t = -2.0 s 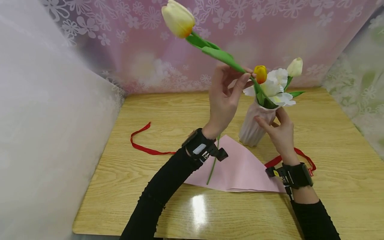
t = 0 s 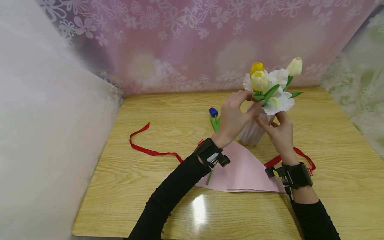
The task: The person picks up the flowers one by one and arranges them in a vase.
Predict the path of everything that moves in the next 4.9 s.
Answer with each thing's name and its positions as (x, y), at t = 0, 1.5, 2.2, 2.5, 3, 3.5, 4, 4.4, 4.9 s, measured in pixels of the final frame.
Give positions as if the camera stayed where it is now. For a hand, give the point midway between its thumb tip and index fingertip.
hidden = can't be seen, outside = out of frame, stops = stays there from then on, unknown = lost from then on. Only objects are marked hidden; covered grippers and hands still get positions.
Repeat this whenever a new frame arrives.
blue tulip with green stem: (216, 127) (216, 127) (216, 137) (215, 136) (216, 125) (218, 107) (221, 92) (235, 77) (253, 45)
left hand: (262, 101) (223, 126) (219, 144) (218, 142) (220, 128) (224, 118) (229, 114) (250, 101) (269, 73)

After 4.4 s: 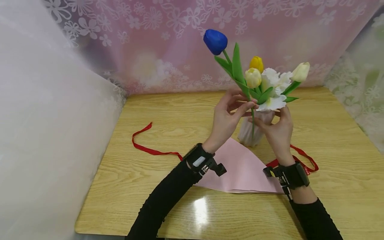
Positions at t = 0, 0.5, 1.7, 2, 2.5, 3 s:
blue tulip with green stem: (238, 77) (254, 45) (272, 88) (283, 101) (264, 108) hidden
left hand: (252, 101) (272, 73) (273, 96) (270, 103) (267, 108) unknown

